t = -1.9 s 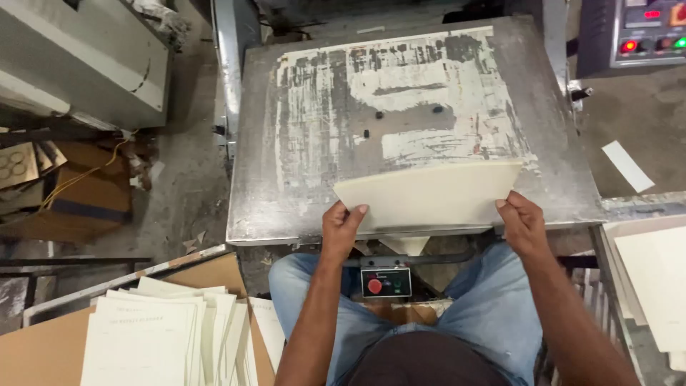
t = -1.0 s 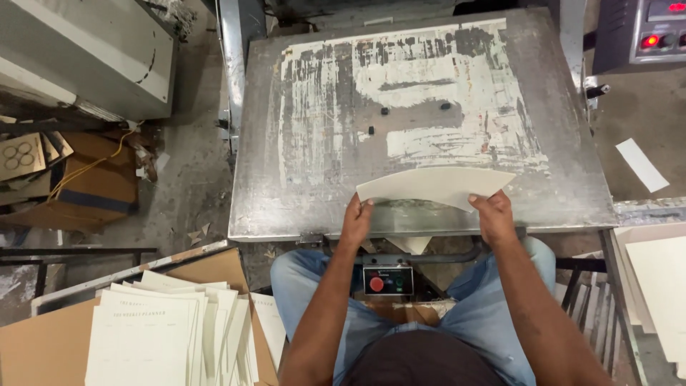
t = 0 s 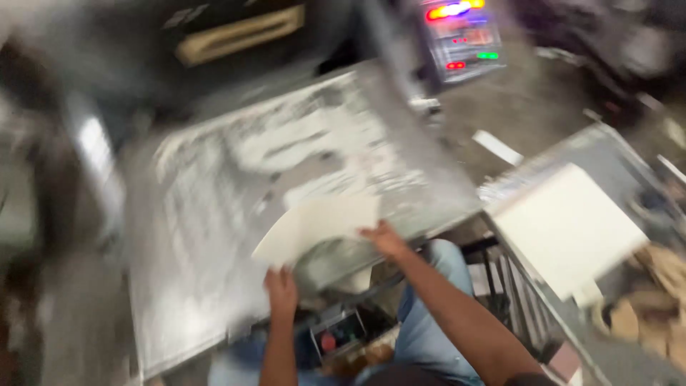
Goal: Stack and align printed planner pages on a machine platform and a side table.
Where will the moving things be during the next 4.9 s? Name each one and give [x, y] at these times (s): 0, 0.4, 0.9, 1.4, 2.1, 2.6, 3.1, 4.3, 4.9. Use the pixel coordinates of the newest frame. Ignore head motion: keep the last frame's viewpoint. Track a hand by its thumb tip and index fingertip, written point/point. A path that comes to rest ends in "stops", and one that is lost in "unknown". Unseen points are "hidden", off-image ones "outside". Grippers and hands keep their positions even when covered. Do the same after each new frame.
single cream planner sheet: [318, 223] [308, 224] [357, 151] [334, 211] [319, 225] [322, 219] [328, 207] [333, 218] [329, 214]
left hand: [289, 269]/[287, 265] [288, 264]/[288, 260] [338, 309]/[336, 301] [358, 349]/[356, 339] [377, 262]/[373, 261] [356, 244]/[341, 242] [304, 258]/[295, 248] [318, 275]/[301, 259] [346, 349]/[348, 339]
right hand: [367, 235]/[370, 228] [367, 225]/[362, 228] [399, 195]/[392, 179] [365, 237]/[353, 224] [350, 258]/[347, 247] [344, 261]/[342, 252] [373, 244]/[372, 210] [379, 248]/[376, 220] [373, 248]/[371, 228]

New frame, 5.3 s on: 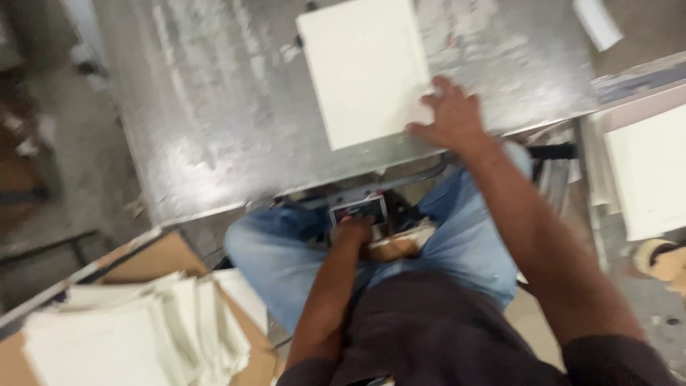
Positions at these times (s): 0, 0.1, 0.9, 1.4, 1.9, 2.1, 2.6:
single cream planner sheet: [364, 71] [364, 64] outside hidden hidden hidden outside
left hand: [367, 230]/[368, 225] [367, 228]/[369, 222] [339, 256]/[345, 242] [361, 237]/[362, 223] [364, 235]/[363, 221] [363, 233]/[362, 217] [379, 204]/[381, 192]
right hand: [410, 129]/[427, 99] [410, 125]/[427, 95] [408, 44]/[427, 26] [562, 179]/[582, 166] [611, 205]/[635, 184] [619, 206]/[637, 186] [620, 205]/[639, 190]

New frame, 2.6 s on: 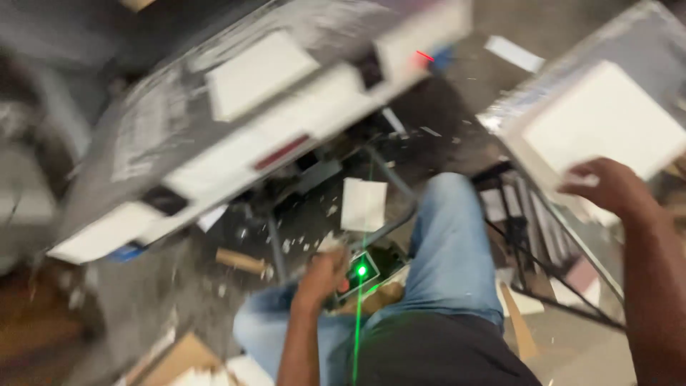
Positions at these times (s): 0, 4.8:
single cream planner sheet: [260, 73] outside
left hand: [347, 262]/[348, 251] outside

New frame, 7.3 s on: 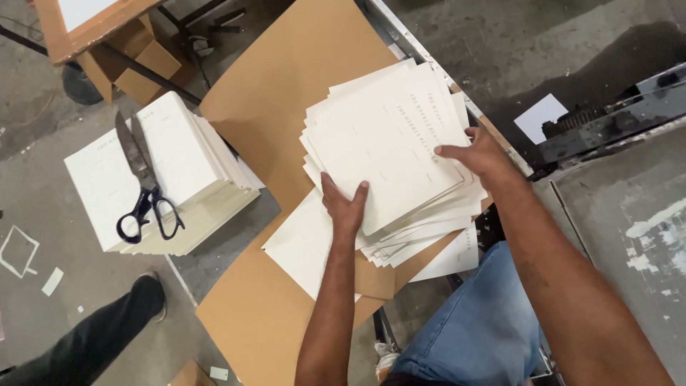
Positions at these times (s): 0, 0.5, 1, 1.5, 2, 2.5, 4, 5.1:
stack of cream weekly planner pages: [384, 150] [383, 150] [350, 150] [293, 192] outside outside outside outside
left hand: [367, 185]/[322, 175] [360, 193]/[321, 180] [343, 215]/[326, 186] [418, 241]/[423, 243] outside outside outside outside
right hand: [438, 151]/[465, 133] [424, 160]/[430, 143] [373, 210]/[394, 170] [438, 296]/[438, 275] outside outside outside outside

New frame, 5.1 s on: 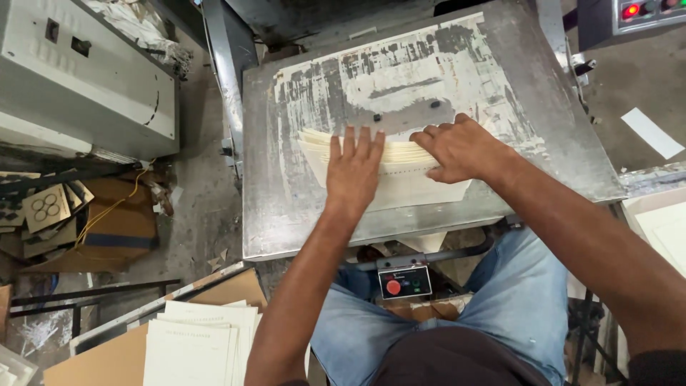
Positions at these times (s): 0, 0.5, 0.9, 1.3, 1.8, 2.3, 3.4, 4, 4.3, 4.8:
stack of cream weekly planner pages: [394, 172] [392, 177] [393, 185] [405, 178] [410, 183] [404, 186] [414, 198] [415, 177] [418, 173] [423, 209]
left hand: [365, 170]/[380, 130] [367, 197]/[370, 142] [367, 203]/[366, 169] [368, 203]/[367, 170] [362, 211]/[373, 154] [358, 210]/[366, 160] [357, 231]/[341, 186] [374, 218]/[352, 182] [367, 205]/[351, 184] [379, 225]/[352, 169]
right hand: [434, 176]/[419, 136] [433, 193]/[417, 133] [436, 191]/[428, 152] [455, 194]/[462, 118] [452, 205]/[450, 157] [445, 203]/[440, 169] [448, 202]/[457, 165] [444, 197]/[450, 174] [444, 189]/[455, 166] [453, 213]/[459, 160]

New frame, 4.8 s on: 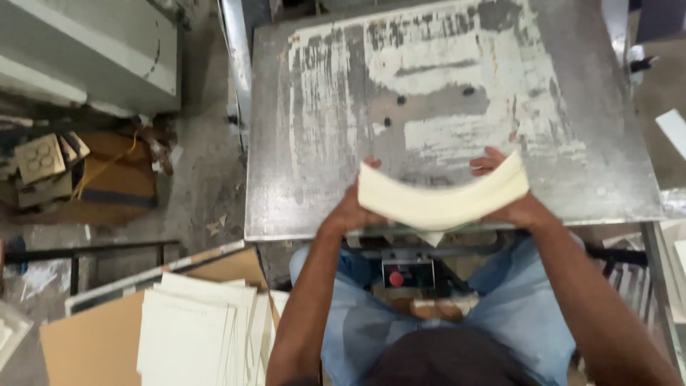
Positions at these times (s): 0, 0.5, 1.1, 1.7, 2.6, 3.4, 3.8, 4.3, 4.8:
stack of cream weekly planner pages: [442, 199] [445, 162] [446, 182] [443, 161] [444, 180] [363, 237] [310, 288] [289, 319] [241, 335]
left hand: [393, 213]/[368, 150] [393, 189]/[383, 167] [395, 205]/[375, 154] [393, 189]/[378, 165] [389, 204]/[378, 174] [317, 287]/[315, 272] [264, 356]/[273, 338] outside/[265, 368] outside
right hand: [474, 207]/[486, 148] [472, 181]/[484, 159] [473, 207]/[482, 156] [472, 186]/[487, 161] [471, 204]/[477, 177] [411, 233]/[411, 208] [346, 268]/[347, 248] [306, 311]/[300, 285] [265, 345]/[269, 298]

